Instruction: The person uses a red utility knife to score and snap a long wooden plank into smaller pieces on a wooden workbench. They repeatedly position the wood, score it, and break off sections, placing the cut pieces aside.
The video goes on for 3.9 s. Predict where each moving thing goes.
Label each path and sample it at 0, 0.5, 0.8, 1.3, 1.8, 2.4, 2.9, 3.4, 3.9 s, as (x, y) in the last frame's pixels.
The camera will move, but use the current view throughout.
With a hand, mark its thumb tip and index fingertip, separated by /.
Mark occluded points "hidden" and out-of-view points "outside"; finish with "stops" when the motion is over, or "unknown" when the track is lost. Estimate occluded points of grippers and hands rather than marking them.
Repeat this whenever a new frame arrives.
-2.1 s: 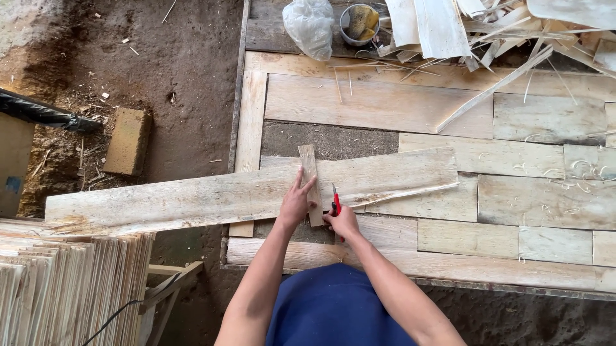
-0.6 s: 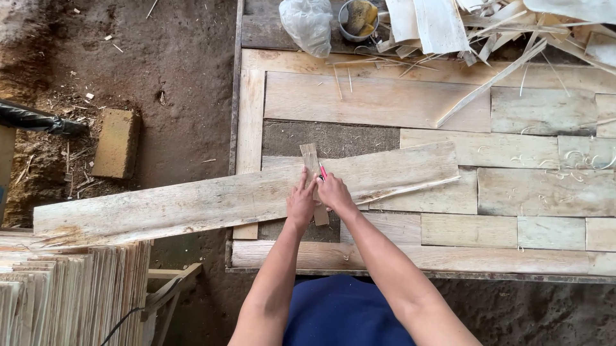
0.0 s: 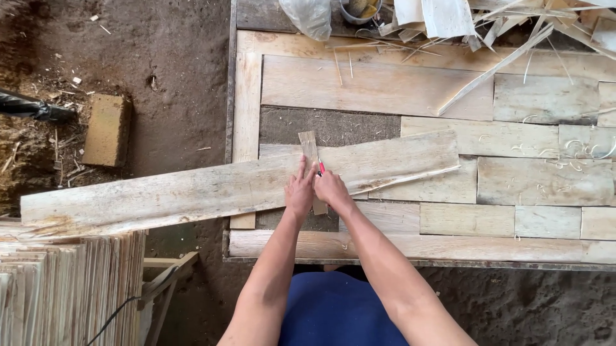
red utility knife: (321, 169) (328, 192) (332, 207) (339, 212) (326, 165) (322, 160) (327, 189) (336, 228) (328, 201)
narrow wooden guide strip: (313, 172) (319, 178) (322, 181) (321, 188) (312, 178) (310, 169) (316, 178) (325, 191) (328, 189)
left hand: (312, 192)/(315, 166) (316, 193)/(315, 164) (317, 192)/(315, 163) (318, 193)/(314, 164) (319, 194)/(316, 164) (316, 191)/(316, 163) (315, 192)/(316, 164) (317, 193)/(316, 165) (311, 190)/(303, 173)
right hand: (311, 179)/(319, 186) (321, 200)/(326, 208) (326, 216)/(329, 223) (331, 215)/(335, 231) (323, 170)/(327, 184) (317, 168)/(320, 182) (321, 196)/(324, 211) (325, 234)/(332, 243) (312, 215)/(329, 206)

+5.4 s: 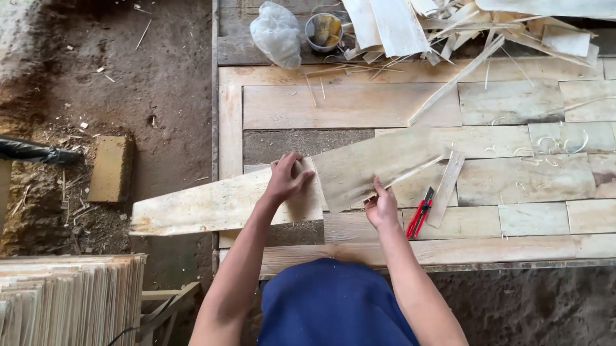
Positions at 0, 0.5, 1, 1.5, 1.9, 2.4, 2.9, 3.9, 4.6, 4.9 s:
long wooden plank: (229, 203) (209, 207) (181, 187) (242, 108) (308, 84) (310, 98) stops
short wooden plank piece: (379, 168) (479, 155) (424, 165) (458, 181) (473, 170) (474, 150) (508, 174) stops
small pale rectangular veneer tile: (354, 227) (354, 227) (354, 227) (354, 227) (354, 227) (354, 227) (354, 227) (365, 226) stops
left hand: (313, 173)/(303, 161) (317, 169)/(311, 157) (331, 156)/(327, 146) (401, 94)/(404, 96) (453, 64)/(456, 37) (362, 144)/(359, 134) (354, 202)/(351, 168) (326, 230)/(321, 217) stops
right hand: (376, 177)/(379, 175) (405, 181)/(414, 176) (406, 190)/(412, 183) (445, 200)/(450, 193) (457, 188)/(458, 184) (463, 168)/(473, 169) (470, 201)/(477, 203) (404, 230)/(403, 226) (408, 229)/(406, 224) (408, 227)/(408, 224)

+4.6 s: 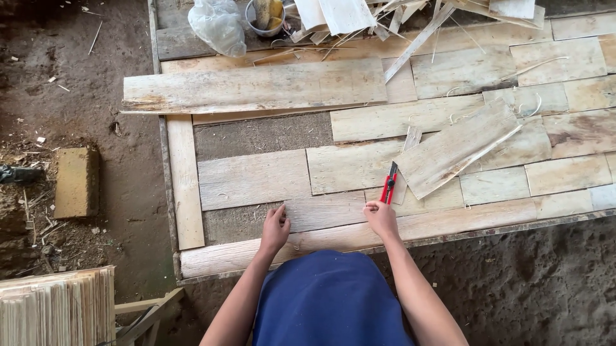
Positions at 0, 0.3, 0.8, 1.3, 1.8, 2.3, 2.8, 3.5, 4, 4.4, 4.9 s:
red utility knife: (389, 185) (389, 185) (393, 182) (415, 168) (441, 167) (445, 163) (433, 164) (398, 184) (382, 200) stops
narrow wooden guide strip: (411, 144) (411, 144) (411, 144) (411, 144) (448, 163) (450, 151) (444, 164) stops
short wooden plank piece: (458, 148) (458, 148) (458, 148) (467, 145) (501, 163) stops
left hand: (287, 221)/(283, 206) (286, 217)/(282, 205) (298, 183)/(299, 174) (311, 179)/(309, 155) (313, 190)/(314, 153) (311, 198)/(314, 153) (310, 198)/(313, 154) (284, 201)/(279, 191) (283, 218)/(278, 209) (287, 219)/(284, 209) (288, 218)/(285, 209)
right hand: (365, 210)/(364, 206) (365, 209)/(366, 205) (380, 193)/(397, 187) (399, 185)/(413, 182) (411, 181)/(436, 188) (430, 179)/(437, 180) (413, 182)/(421, 181) (378, 200)/(387, 199) (366, 212)/(373, 208) stops

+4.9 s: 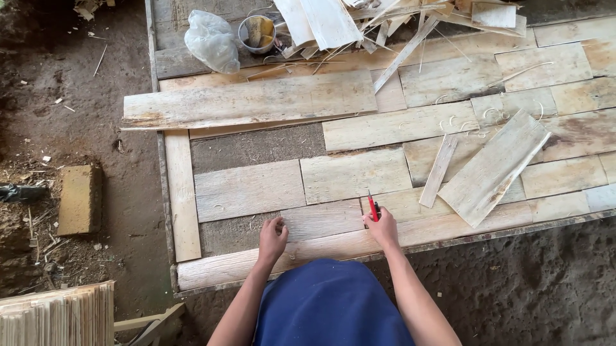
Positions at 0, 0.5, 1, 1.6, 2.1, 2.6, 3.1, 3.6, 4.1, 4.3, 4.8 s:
red utility knife: (372, 209) (373, 209) (405, 205) (472, 199) (491, 216) (484, 213) (360, 212) (308, 213) (341, 211) (355, 214) (358, 181)
short wooden plank piece: (495, 168) (495, 168) (495, 168) (491, 164) (493, 169) (504, 104) (270, 165) (251, 181) (314, 179) (330, 184) (324, 170)
left hand: (286, 228)/(282, 219) (286, 227)/(282, 219) (284, 228)/(280, 218) (275, 223)/(276, 217) (276, 214)/(279, 210) (298, 192)/(307, 175) (268, 189)/(271, 193) (218, 164)/(213, 163) (289, 185)/(282, 175) (307, 199)/(302, 190) (309, 192)/(303, 183)
right hand: (364, 221)/(369, 217) (365, 219)/(369, 216) (387, 208)/(392, 213) (451, 197)/(476, 207) (475, 211)/(482, 226) (470, 198)/(475, 201) (343, 213)/(339, 211) (284, 218)/(282, 207) (325, 209)/(329, 205) (341, 209)/(346, 206) (344, 188)/(350, 182)

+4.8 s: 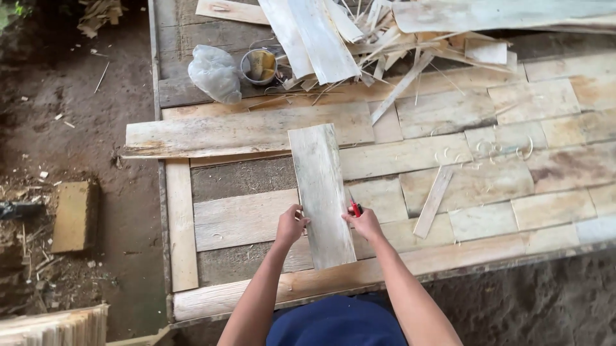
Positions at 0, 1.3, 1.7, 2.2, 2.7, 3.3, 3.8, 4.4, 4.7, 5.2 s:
red utility knife: (356, 210) (339, 194) (364, 208) (382, 137) (379, 136) (374, 230) (369, 236) (348, 244) (339, 255) (327, 242)
long wooden plank: (249, 132) (249, 132) (249, 132) (249, 132) (253, 134) (256, 185) (248, 191) (249, 164) (239, 166) (236, 160)
short wooden plank piece: (322, 196) (294, 188) (331, 180) (261, 177) (228, 197) (243, 204) (265, 204) (239, 192) (242, 211) (269, 208)
left hand: (308, 220)/(302, 211) (293, 221)/(287, 212) (309, 204)/(310, 196) (257, 207)/(255, 200) (236, 228)/(231, 222) (246, 234)/(241, 228) (262, 230)/(256, 222) (244, 222)/(239, 215) (239, 236)/(232, 229) (259, 229)/(253, 222)
right hand: (342, 216)/(348, 210) (325, 204)/(327, 198) (345, 211)/(349, 207) (368, 138)/(375, 142) (367, 129)/(369, 135) (358, 233)/(364, 225) (353, 242)/(361, 236) (331, 244)/(342, 242) (322, 255)/(324, 258) (312, 243)/(315, 241)

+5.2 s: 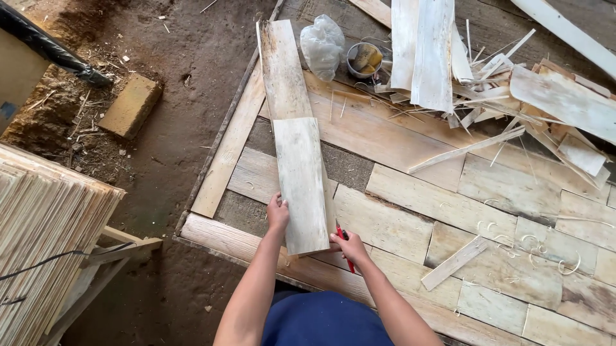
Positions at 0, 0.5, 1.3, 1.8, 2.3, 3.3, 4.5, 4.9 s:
red utility knife: (344, 242) (341, 235) (345, 222) (315, 133) (295, 115) (302, 131) (308, 158) (305, 151)
long wooden plank: (297, 130) (295, 129) (292, 116) stops
left hand: (285, 199)/(283, 190) (289, 204)/(287, 197) (296, 163)/(291, 147) (299, 154)/(294, 131) (297, 156)/(294, 131) (296, 158)/(294, 133) (298, 156)/(294, 132) (301, 174)/(298, 150)
right hand: (330, 235)/(332, 236) (330, 233)/(331, 231) (333, 218)/(337, 221) (308, 137)/(318, 140) (289, 119)/(298, 126) (296, 135)/(307, 138) (304, 162)/(315, 165) (298, 158)/(311, 159)

